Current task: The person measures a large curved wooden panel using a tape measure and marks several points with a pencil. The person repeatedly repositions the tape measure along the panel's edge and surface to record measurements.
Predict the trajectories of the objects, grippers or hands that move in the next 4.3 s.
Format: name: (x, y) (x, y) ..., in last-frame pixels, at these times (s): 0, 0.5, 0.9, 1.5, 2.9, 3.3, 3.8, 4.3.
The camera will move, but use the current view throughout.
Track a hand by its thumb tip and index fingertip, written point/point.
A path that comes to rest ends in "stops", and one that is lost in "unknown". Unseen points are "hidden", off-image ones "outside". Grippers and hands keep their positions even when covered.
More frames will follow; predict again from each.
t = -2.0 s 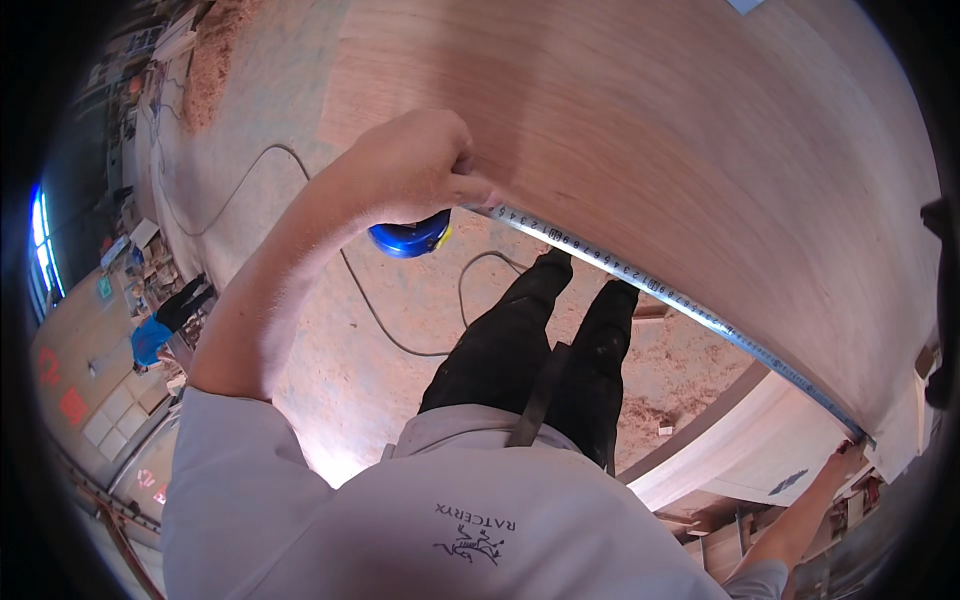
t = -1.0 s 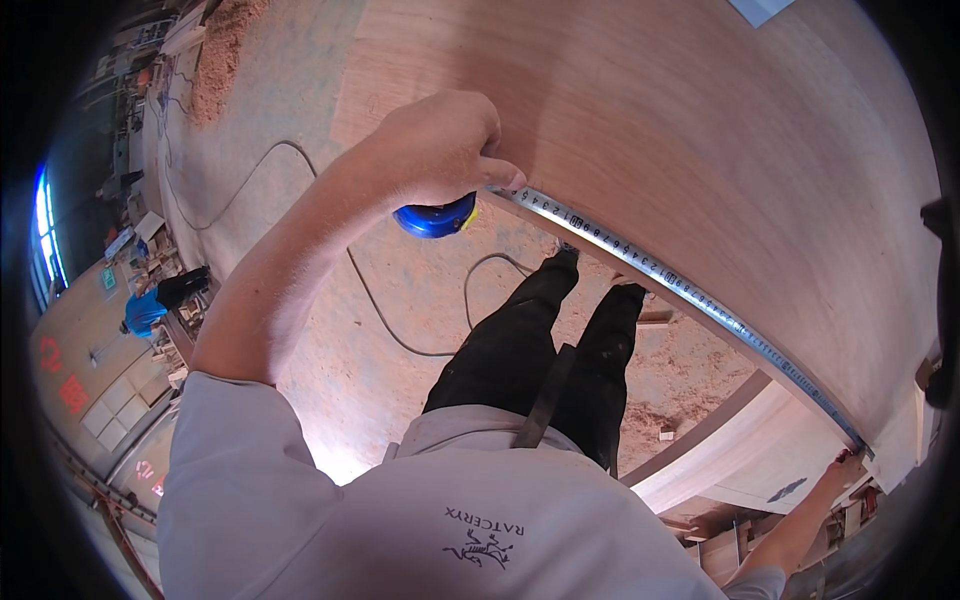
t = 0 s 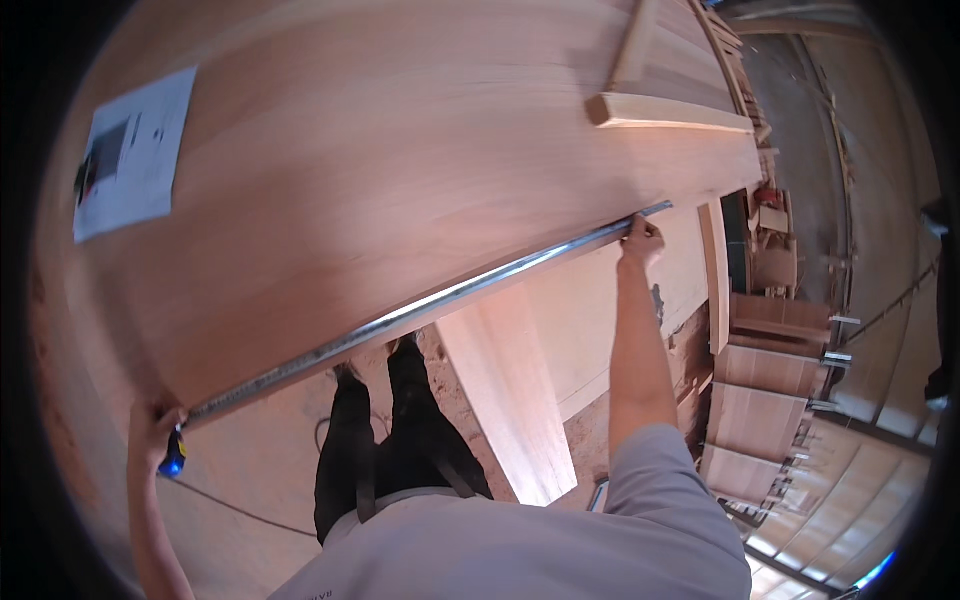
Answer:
blue and yellow tape measure: (173, 457) (205, 457) (248, 443) (275, 421) (261, 420) (259, 434) (168, 451) (206, 434)
red pencil: (646, 231) (633, 243) (636, 246) (636, 252) (638, 252) (634, 248) (649, 240) (659, 234)
left hand: (178, 415)/(176, 419) (165, 410)/(164, 415) (161, 413)/(158, 417) (152, 421)/(149, 425) (150, 420)/(149, 424) (160, 420)/(156, 431) (181, 406)/(177, 415) (189, 400)/(178, 403)
right hand: (636, 211)/(635, 223) (630, 221)/(628, 234) (632, 222)/(628, 236) (631, 226)/(628, 240) (633, 226)/(629, 241) (630, 223)/(626, 235) (650, 215)/(647, 224) (666, 205)/(660, 217)

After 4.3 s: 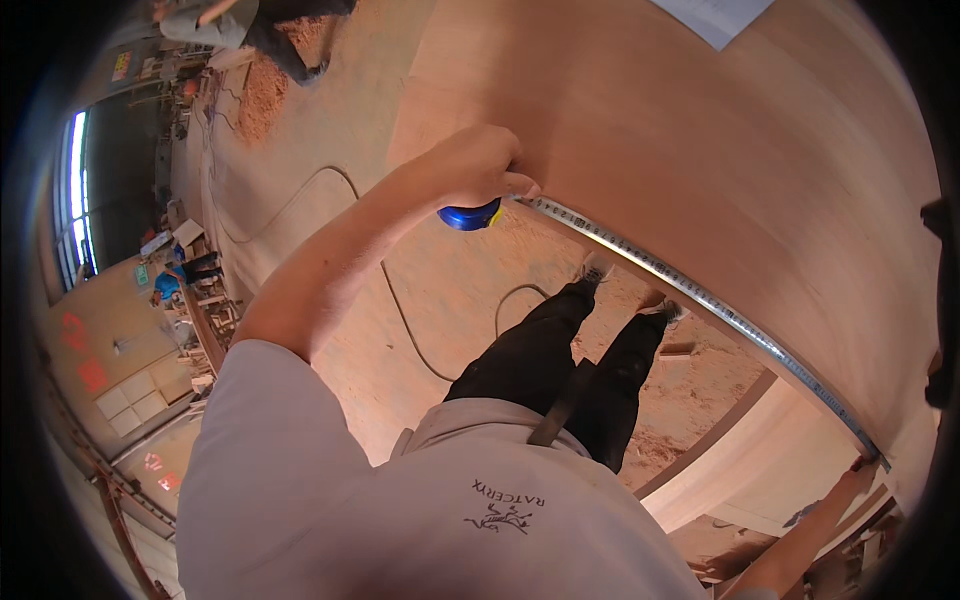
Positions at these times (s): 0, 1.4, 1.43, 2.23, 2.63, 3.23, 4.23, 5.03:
blue and yellow tape measure: (470, 216) (493, 223) (493, 222) (493, 220) (489, 221) (453, 214) (591, 466) (604, 485)
red pencil: (858, 463) (862, 469) (863, 469) (860, 470) (862, 466) hidden (595, 565) (631, 587)
left hand: (531, 193)/(506, 181) (542, 192)/(507, 181) (541, 192)/(508, 181) (540, 197)/(512, 182) (538, 193)/(508, 183) (502, 192)/(492, 193) (630, 474)/(609, 469) (636, 483)/(623, 481)
right hand: (880, 453)/(870, 454) (886, 459)/(882, 459) (886, 459)/(883, 458) (885, 454)/(879, 454) (885, 454)/(879, 456) (868, 456)/(860, 457) (606, 560)/(600, 557) (638, 586)/(636, 582)

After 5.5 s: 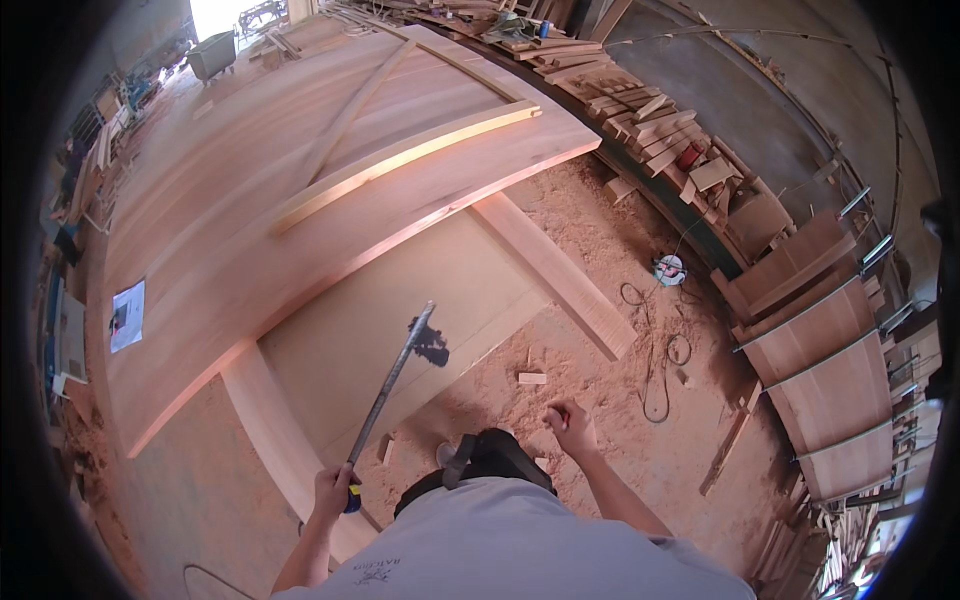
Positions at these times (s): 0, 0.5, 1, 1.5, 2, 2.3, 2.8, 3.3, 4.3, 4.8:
blue and yellow tape measure: (351, 499) (415, 296) (462, 204) (485, 183) (494, 189) (496, 186) (501, 174) (504, 165) stops
red pencil: (566, 418) (579, 199) (586, 147) (572, 142) (581, 164) (576, 159) stops
left hand: (348, 465)/(356, 481) (421, 266)/(418, 285) (468, 185)/(465, 198) (477, 184)/(473, 197) (494, 180)/(488, 191) (493, 183)/(487, 192) stops
right hand: (552, 411)/(554, 410) (565, 191)/(563, 192) (573, 143)/(575, 141) (564, 143)/(563, 137) (567, 155)/(570, 166) (562, 151)/(568, 161) stops

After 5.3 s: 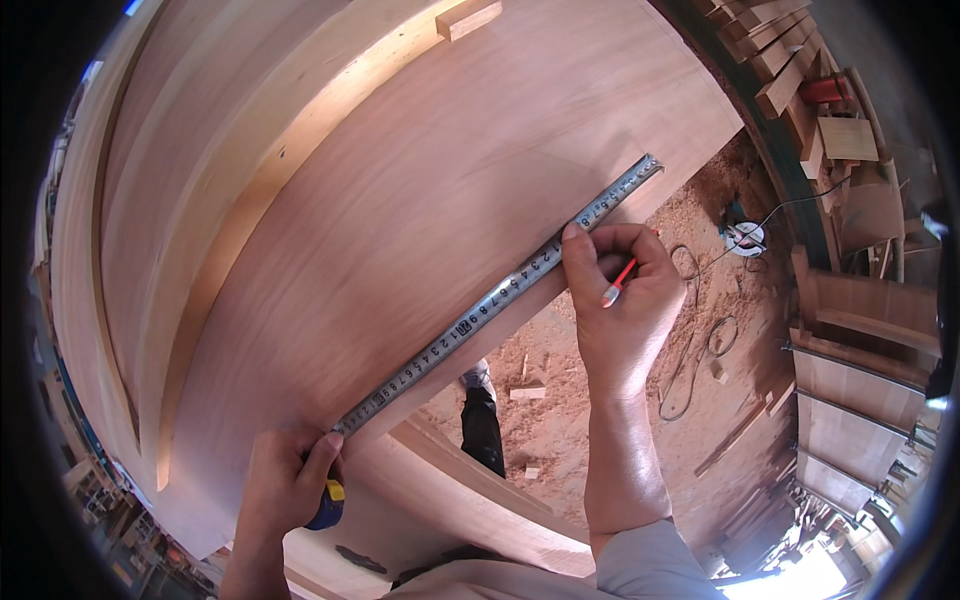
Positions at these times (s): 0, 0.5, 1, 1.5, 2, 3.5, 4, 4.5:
blue and yellow tape measure: (327, 505) (330, 505) (328, 505) (327, 505) (324, 503) (298, 513) (240, 556) (255, 533)
left hand: (331, 439)/(335, 469) (331, 438)/(334, 470) (330, 437)/(331, 469) (331, 438)/(332, 470) (330, 440)/(333, 471) (307, 460)/(307, 476) (235, 532)/(231, 538) (229, 522)/(224, 533)
right hand: (570, 230)/(587, 251) (555, 244)/(586, 250) (556, 247)/(582, 255) (553, 248)/(582, 253) (554, 248)/(582, 255) (574, 227)/(603, 220) (652, 145)/(661, 142) (688, 118)/(685, 119)

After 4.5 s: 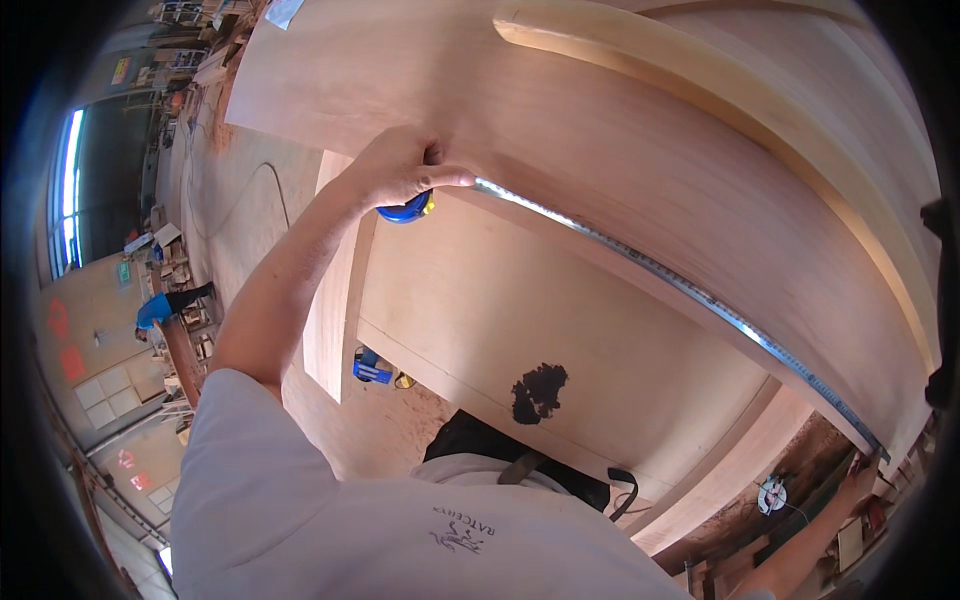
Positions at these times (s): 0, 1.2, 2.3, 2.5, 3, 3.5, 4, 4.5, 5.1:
blue and yellow tape measure: (405, 207) (431, 193) (406, 194) (425, 196) (430, 155) (440, 134) (441, 145) (419, 158) (640, 329)
red pencil: hidden hidden hidden hidden (641, 552) (622, 542) (648, 538) (788, 502) (873, 466)
left hand: (470, 182)/(423, 173) (485, 171)/(434, 165) (471, 165)/(452, 163) (462, 152)/(452, 148) (477, 139)/(467, 136) (487, 123)/(477, 117) (489, 136)/(471, 127) (471, 144)/(461, 140) (408, 145)/(394, 147)
right hand: (882, 451)/(877, 446) (885, 453)/(880, 446) (878, 437)/(872, 438) (874, 442)/(868, 445) (649, 541)/(646, 542) (626, 533)/(623, 534) (652, 528)/(649, 528) (793, 486)/(805, 486) (869, 461)/(884, 452)

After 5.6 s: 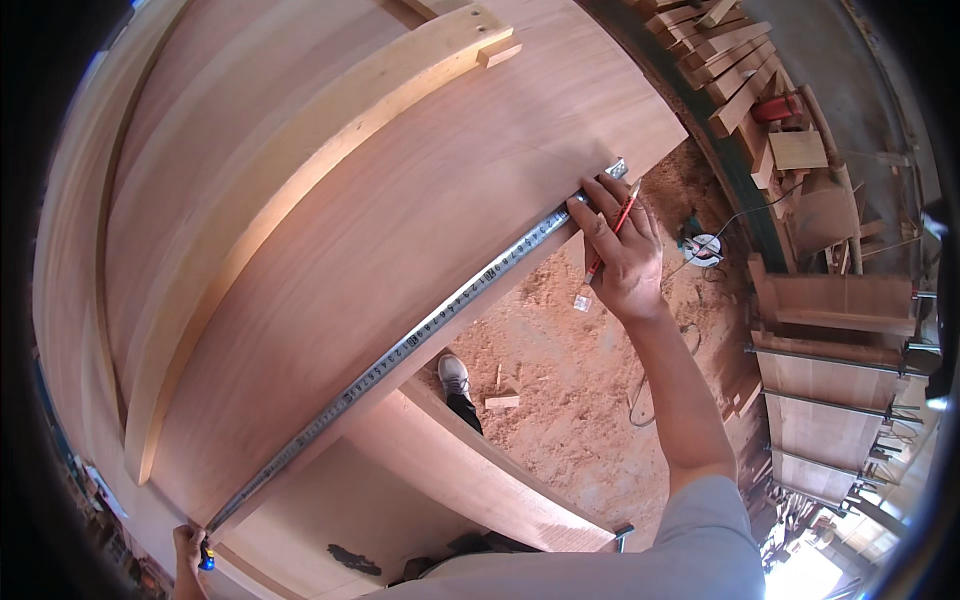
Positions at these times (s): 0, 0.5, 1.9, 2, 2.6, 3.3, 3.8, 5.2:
blue and yellow tape measure: (206, 559) (207, 551) (215, 541) (215, 541) (221, 539) (221, 535) (221, 533) (218, 528)
red pencil: (615, 228) (615, 220) (303, 508) (290, 527) (243, 522) (243, 523) (244, 524) (243, 516)
left hand: (199, 530)/(200, 539) (198, 531)/(200, 542) (208, 518)/(206, 514) (207, 517)/(206, 513) (207, 517)/(203, 515) (208, 517)/(203, 518) (208, 514)/(202, 513) (210, 511)/(201, 504)
right hand: (595, 233)/(577, 200) (591, 233)/(572, 200) (303, 489)/(260, 485) (287, 507)/(247, 507) (247, 516)/(226, 515) stops

